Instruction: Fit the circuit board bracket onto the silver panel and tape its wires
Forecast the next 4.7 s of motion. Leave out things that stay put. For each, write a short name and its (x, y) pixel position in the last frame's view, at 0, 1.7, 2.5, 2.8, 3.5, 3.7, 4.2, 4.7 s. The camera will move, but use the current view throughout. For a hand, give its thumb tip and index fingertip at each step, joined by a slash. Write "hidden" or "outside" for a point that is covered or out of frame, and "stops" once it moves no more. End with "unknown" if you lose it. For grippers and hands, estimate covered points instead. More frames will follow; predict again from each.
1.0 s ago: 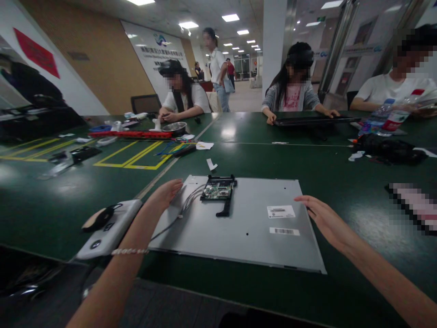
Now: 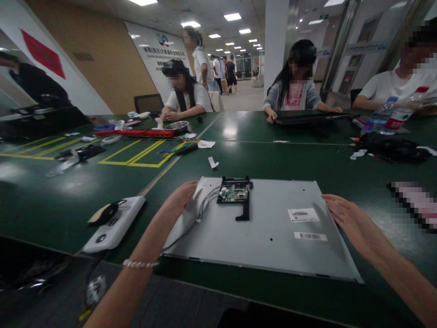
silver panel: (261, 224) (315, 235) stops
black circuit board bracket with wires: (234, 193) (234, 193) (283, 200) (295, 203) (309, 216) (310, 216) stops
right hand: (334, 202)/(325, 198) (376, 233)/(372, 217) (295, 225)/(285, 180) (305, 219)/(296, 181) (320, 233)/(312, 193) (321, 235)/(313, 195) (323, 238)/(314, 200) (323, 239)/(314, 201)

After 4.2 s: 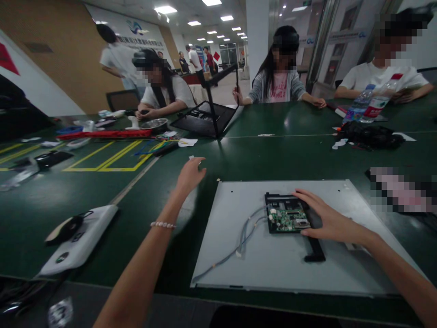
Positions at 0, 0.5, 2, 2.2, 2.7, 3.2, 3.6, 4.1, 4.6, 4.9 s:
short white tape piece: (196, 163) (195, 164) hidden hidden hidden hidden (272, 190) stops
long white tape strip: (192, 159) (192, 159) (192, 159) (192, 159) (192, 159) (192, 159) (192, 159) (188, 163) (206, 170) (245, 214)
left hand: (206, 169)/(207, 160) (190, 165)/(192, 167) (279, 191)/(279, 193) (277, 192)/(277, 194) (273, 195)/(274, 195) (277, 194)/(273, 196) (239, 169)/(239, 166) (189, 172)/(191, 164) (201, 170)/(201, 169) (239, 221)/(246, 223)
right hand: (303, 231)/(294, 195) (302, 231)/(293, 195) (303, 229)/(296, 186) (302, 228)/(296, 186) (303, 229)/(296, 187) (303, 228)/(297, 186) (303, 228)/(298, 186) (303, 231)/(297, 189) (303, 229)/(297, 188) (304, 222)/(302, 184)

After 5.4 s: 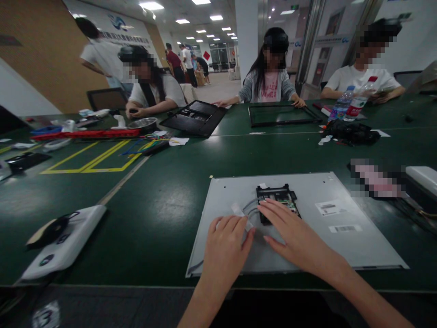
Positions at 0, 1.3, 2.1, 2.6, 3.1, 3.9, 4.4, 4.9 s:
silver panel: (280, 220) (280, 220) (280, 220) (281, 221) (285, 216) (283, 213) (287, 211) (289, 212)
long white tape strip: (240, 212) (242, 214) (249, 204) stops
left hand: (248, 227)/(250, 223) (243, 228)/(245, 212) (231, 226)/(230, 205) (204, 241)/(192, 225) (221, 240)/(208, 223) (267, 245)/(257, 229) (295, 247)/(283, 230) (306, 237)/(298, 219)
right hand: (269, 236)/(254, 210) (365, 203)/(375, 175) (373, 231)/(370, 210) (381, 229)/(372, 213) (380, 229)/(371, 211) (365, 254)/(353, 220) (362, 259)/(342, 233) (361, 258)/(343, 230)

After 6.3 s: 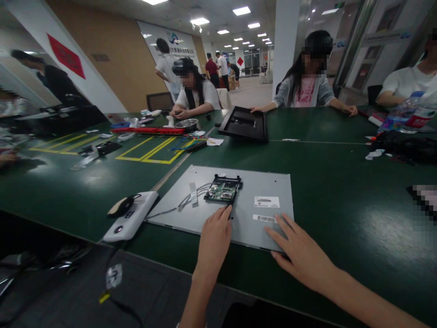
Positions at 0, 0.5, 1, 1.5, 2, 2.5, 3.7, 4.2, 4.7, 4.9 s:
silver panel: (228, 205) (228, 205) (228, 205) (228, 205) (228, 205) (228, 205) (228, 205) (230, 202) (232, 207) (241, 211)
black circuit board bracket with wires: (223, 190) (221, 185) (217, 179) stops
short white tape piece: (221, 175) (221, 175) (221, 175) (220, 167) (219, 160) stops
left hand: (228, 220)/(232, 207) (227, 208)/(229, 198) (223, 199)/(225, 191) (223, 163)/(219, 160) (216, 161)/(217, 159) (193, 168)/(194, 167) (197, 160)/(197, 163) (187, 173)/(187, 173) unknown
right hand: (276, 253)/(266, 231) (274, 251)/(265, 227) (274, 251)/(265, 227) (275, 250)/(265, 227) (273, 250)/(265, 227) (274, 252)/(265, 228) (274, 251)/(266, 227) (285, 214)/(285, 196) (297, 219)/(289, 209) (313, 221)/(301, 212)

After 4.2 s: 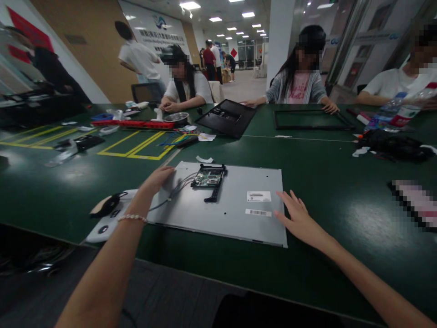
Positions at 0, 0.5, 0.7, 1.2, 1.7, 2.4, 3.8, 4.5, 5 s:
silver panel: (222, 200) (223, 206) (233, 210) (254, 220) (276, 224) (306, 229) stops
right hand: (275, 212)/(277, 193) (287, 216)/(280, 207) (302, 218)/(291, 210) (343, 216)/(347, 199) (371, 220)/(375, 202) (361, 227)/(369, 203) (337, 233)/(333, 207) (334, 237)/(332, 214) (335, 238)/(337, 211)

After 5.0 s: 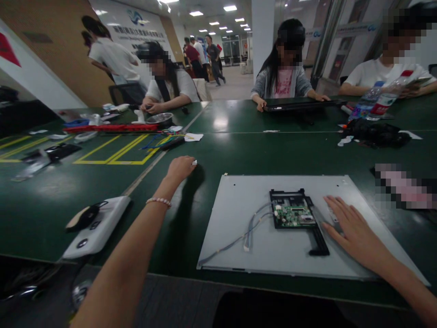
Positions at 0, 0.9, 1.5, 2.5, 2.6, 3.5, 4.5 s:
short white tape piece: (195, 163) hidden hidden (280, 188) stops
long white tape strip: (188, 161) (188, 161) (188, 161) (188, 161) (188, 161) hidden (259, 218)
left hand: (195, 165)/(194, 166) (282, 181)/(283, 184) (279, 190)/(277, 193) (259, 172)/(260, 167) (237, 165)/(238, 160) (192, 166)/(188, 168) (267, 238)/(272, 230)
right hand: (324, 227)/(325, 200) (319, 241)/(304, 217) (315, 244)/(300, 219) (318, 242)/(306, 216) (319, 241)/(307, 217) (318, 241)/(306, 219) (284, 249)/(268, 231)

